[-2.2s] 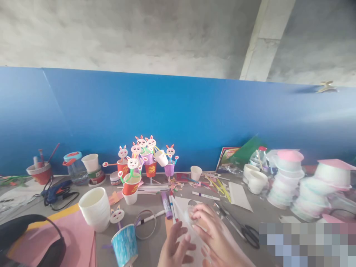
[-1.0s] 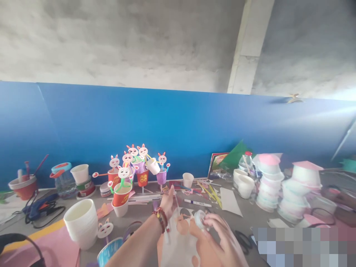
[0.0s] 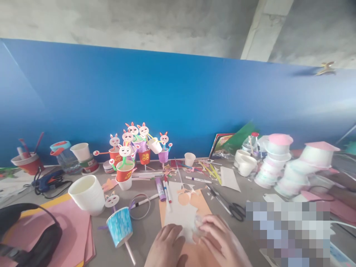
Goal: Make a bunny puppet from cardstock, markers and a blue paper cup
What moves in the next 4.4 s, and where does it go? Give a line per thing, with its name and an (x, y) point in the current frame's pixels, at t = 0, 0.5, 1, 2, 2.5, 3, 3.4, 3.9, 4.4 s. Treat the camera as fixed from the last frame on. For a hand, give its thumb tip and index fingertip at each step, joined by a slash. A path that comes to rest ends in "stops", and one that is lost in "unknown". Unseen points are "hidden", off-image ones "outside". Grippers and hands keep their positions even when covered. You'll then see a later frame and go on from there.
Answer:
white cardstock with circular cutouts: (181, 218) (181, 211) stops
small clear tape roll: (197, 225) (186, 237) (189, 239) (190, 240) (190, 240) (189, 239) (190, 241) (191, 239) (191, 237)
left hand: (179, 252)/(183, 243) (182, 253)/(182, 223) (184, 251)/(186, 226) (177, 243)/(187, 228) (176, 244)/(186, 228) (182, 251)/(186, 227) (181, 248)/(185, 229) unknown
right hand: (207, 235)/(200, 233) (198, 246)/(190, 234) (198, 249)/(193, 231) unknown

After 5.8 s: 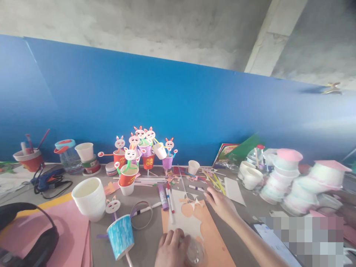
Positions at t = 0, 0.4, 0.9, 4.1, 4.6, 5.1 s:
black pen: hidden hidden hidden hidden (217, 248) (208, 244)
left hand: (189, 257)/(188, 239) (189, 255)/(188, 239) (191, 261)/(188, 240) (185, 255)/(188, 235) (189, 266)/(194, 244) (190, 265)/(195, 246)

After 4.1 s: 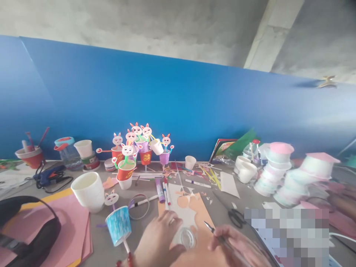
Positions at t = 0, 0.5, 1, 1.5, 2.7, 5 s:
small clear tape roll: (187, 238) (187, 240) (186, 241) (185, 240) (185, 239) (186, 230)
black pen: hidden (207, 234) (200, 232) (197, 230) (195, 224) hidden
left hand: (179, 241)/(182, 224) (183, 252)/(188, 232) (184, 251)/(188, 234) (187, 255)/(188, 232) (185, 251)/(188, 232) (182, 241)/(183, 216)

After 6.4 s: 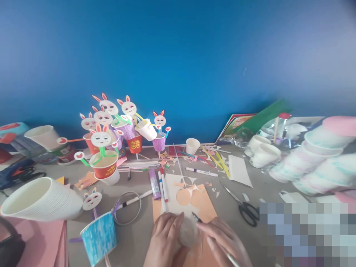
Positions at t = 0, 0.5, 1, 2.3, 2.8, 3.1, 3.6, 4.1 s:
small clear tape roll: (188, 232) (187, 234) (186, 235) (187, 239) (187, 240) (188, 239) (187, 237) (187, 235)
black pen: (214, 239) (208, 233) (202, 229) (198, 224) (204, 227) (203, 235) (203, 232) (222, 216)
left hand: (182, 243)/(185, 216) (177, 243)/(185, 216) (177, 245)/(186, 216) (179, 248)/(192, 225) (178, 245)/(191, 223) (177, 245)/(189, 222) stops
right hand: (210, 237)/(199, 229) (198, 231)/(203, 242) (194, 226)/(199, 237) (192, 221)/(198, 233) (195, 223)/(200, 236) (197, 229)/(202, 242) (195, 227)/(202, 240) (215, 212)/(207, 210)

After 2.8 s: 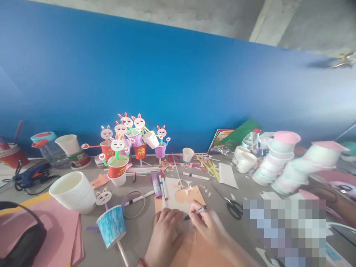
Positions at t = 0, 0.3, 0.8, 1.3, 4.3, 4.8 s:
small clear tape roll: (184, 225) (185, 225) (184, 224) (184, 223) (202, 185) (202, 185)
black pen: (196, 212) (196, 218) (196, 216) (210, 203) (211, 223) (211, 223)
left hand: (177, 235)/(187, 216) (175, 236)/(186, 216) (178, 234)/(184, 216) (176, 234)/(184, 216) (173, 234)/(175, 242) (172, 232)/(176, 239)
right hand: (190, 212)/(194, 222) (192, 216)/(196, 226) (190, 216)/(195, 225) (205, 203)/(199, 203) unknown

